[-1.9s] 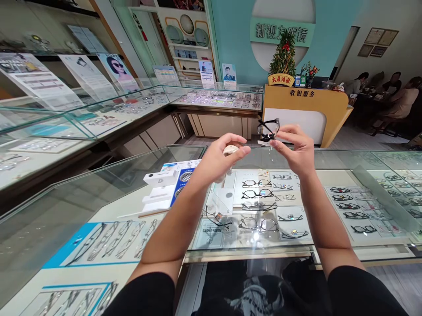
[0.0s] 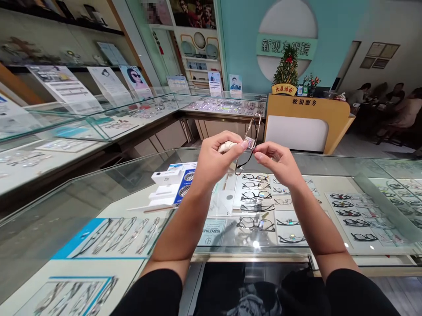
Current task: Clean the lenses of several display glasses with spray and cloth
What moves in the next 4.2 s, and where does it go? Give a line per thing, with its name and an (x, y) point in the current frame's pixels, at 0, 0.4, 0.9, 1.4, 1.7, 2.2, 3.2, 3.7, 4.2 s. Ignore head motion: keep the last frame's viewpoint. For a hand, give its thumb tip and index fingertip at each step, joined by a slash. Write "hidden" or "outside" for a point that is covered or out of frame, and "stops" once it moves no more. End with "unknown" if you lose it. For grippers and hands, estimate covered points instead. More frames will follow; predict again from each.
thin metal-frame glasses: (249, 145) (255, 138) (250, 139) (253, 142) (253, 142) (244, 131) (265, 141) (277, 139) (280, 136)
cream cleaning cloth: (227, 147) (238, 154) (234, 155) (236, 160) (237, 157) (224, 146) (222, 151) hidden hidden
small spray bottle: (237, 169) (237, 169) (237, 169) (237, 169) (237, 169) (237, 169) (237, 169) (228, 167) (228, 148)
left hand: (250, 143)/(243, 148) (261, 158)/(256, 151) (251, 156)/(251, 152) (254, 160)/(255, 157) (254, 158)/(253, 155) (249, 144)/(240, 142) (237, 147)/(246, 142) (231, 176)/(225, 166) (235, 154)/(233, 152)
right hand: (250, 156)/(253, 156) (257, 148)/(260, 153) (276, 141)/(276, 147) (260, 149)/(282, 137) (268, 150)/(281, 131) (277, 153)/(274, 135) (260, 146)/(254, 152) (267, 144)/(262, 152) (271, 141)/(271, 156)

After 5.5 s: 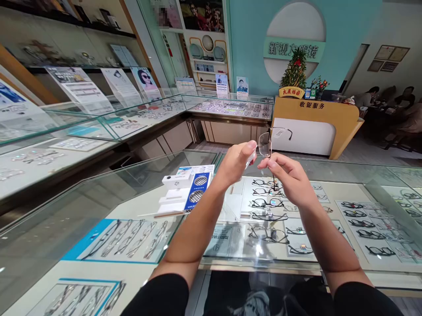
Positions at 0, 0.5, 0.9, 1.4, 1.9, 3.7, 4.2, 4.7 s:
thin metal-frame glasses: (271, 154) (281, 148) (303, 143) (327, 152) (344, 163) (354, 166) (358, 145) (339, 150)
cream cleaning cloth: hidden hidden hidden hidden hidden (297, 240) (303, 264) (311, 294)
small spray bottle: (251, 158) (257, 165) (242, 146) (233, 170) stops
left hand: (257, 140)/(251, 163) (274, 160)/(257, 174) (247, 154)/(244, 154) (237, 177)/(233, 176) (232, 177)/(219, 168) (331, 262)/(342, 249) unknown
right hand: (265, 159)/(259, 171) (279, 146)/(269, 155) (305, 134)/(291, 145) (334, 145)/(311, 155) (358, 156)/(322, 165) (361, 161)/(333, 168) (406, 132)/(321, 144) (373, 140)/(304, 152)

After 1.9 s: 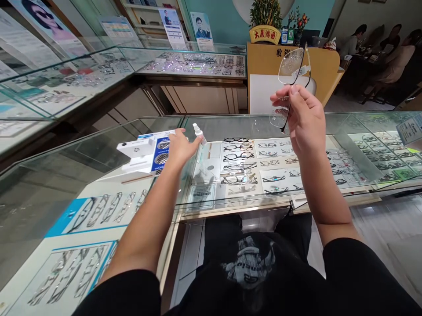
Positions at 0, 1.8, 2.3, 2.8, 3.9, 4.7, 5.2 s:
thin metal-frame glasses: (288, 89) (292, 86) (270, 34) (252, 45) (240, 75) (243, 73) (248, 67)
cream cleaning cloth: hidden (268, 183) (273, 198) (278, 215) (220, 106) (235, 108) (234, 108)
left hand: (201, 138)/(185, 131) (294, 192)/(304, 183) unknown
right hand: (295, 73)/(272, 98) (293, 74)/(276, 95) outside/(244, 49) (264, 3)/(229, 64) (236, 71)/(231, 90) (240, 71)/(232, 88) (248, 67)/(239, 80)

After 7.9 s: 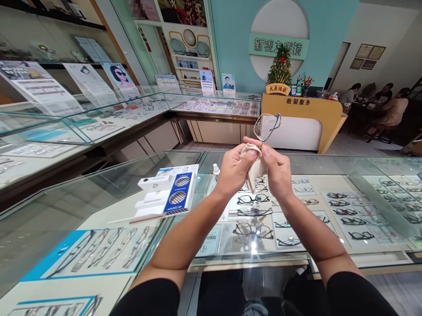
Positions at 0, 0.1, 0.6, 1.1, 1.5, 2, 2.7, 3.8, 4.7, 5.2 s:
thin metal-frame glasses: (264, 139) (265, 140) (267, 142) (258, 152) (256, 157) (253, 159) (256, 159) (258, 146) (265, 154) (264, 156)
cream cleaning cloth: (254, 163) (256, 165) (243, 148) (248, 155) (245, 157) (240, 161) (243, 158) (222, 140) (224, 150) (230, 167)
left hand: (262, 146)/(259, 154) (260, 143)/(257, 160) (235, 129)/(243, 140) (254, 156)/(251, 141) (251, 141)/(248, 148) (258, 157)/(246, 152) (253, 144)/(246, 151) (202, 112)/(210, 122) (250, 159)/(242, 129) (259, 166)/(253, 138)
right hand: (261, 147)/(244, 144) (262, 145)/(245, 145) (271, 142)/(260, 155) (255, 154)/(252, 168) (251, 166)/(248, 179) (246, 166)/(242, 182) (248, 165)/(244, 183) (266, 148)/(261, 164) (266, 149)/(268, 166) (273, 147)/(267, 168)

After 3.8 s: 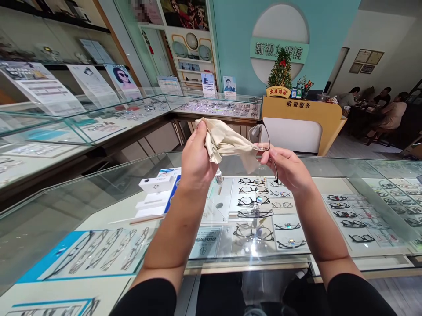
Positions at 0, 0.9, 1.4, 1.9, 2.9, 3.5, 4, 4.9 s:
thin metal-frame glasses: (260, 148) (266, 155) (266, 158) (255, 138) (260, 136) (253, 136) (254, 135) (259, 132)
cream cleaning cloth: (224, 141) (227, 151) (232, 168) (221, 158) (224, 161) (220, 156) (220, 155) (225, 156)
left hand: (205, 114)/(213, 124) (252, 161)/(244, 131) (261, 168)/(255, 140) (247, 146)/(226, 124) (248, 144)/(226, 128) (250, 151)/(219, 127) (246, 145)/(220, 124) (245, 141)/(226, 122)
right hand: (269, 150)/(263, 166) (268, 151)/(269, 167) (275, 149)/(268, 170) (270, 152)/(276, 137) (276, 148)/(284, 126) (271, 146)/(274, 128) (270, 146)/(273, 128) (275, 145)/(286, 119)

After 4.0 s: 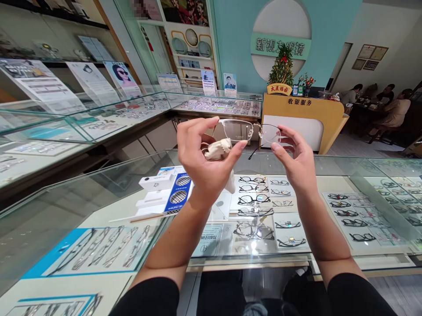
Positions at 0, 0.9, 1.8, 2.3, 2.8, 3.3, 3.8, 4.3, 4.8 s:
thin metal-frame glasses: (254, 133) (259, 129) (257, 130) (256, 130) (254, 131) (261, 129) (261, 128) (256, 130) (259, 127)
cream cleaning cloth: (220, 153) (224, 154) (223, 151) (224, 158) (223, 157) (229, 153) (232, 155) (229, 150) (229, 153)
left hand: (246, 143)/(219, 121) (245, 138)/(225, 120) (249, 148)/(222, 121) (246, 137)/(224, 125) (243, 137)/(224, 123) (250, 139)/(232, 123) (250, 140)/(228, 120) (249, 141)/(228, 122) (250, 145)/(222, 117)
right hand: (270, 144)/(274, 126) (275, 142)/(287, 116) (273, 142)/(281, 118) (277, 140)/(284, 121) (274, 139)/(278, 123) (279, 141)/(291, 115) (279, 140)/(291, 114) (274, 138)/(279, 120) (292, 133)/(287, 123)

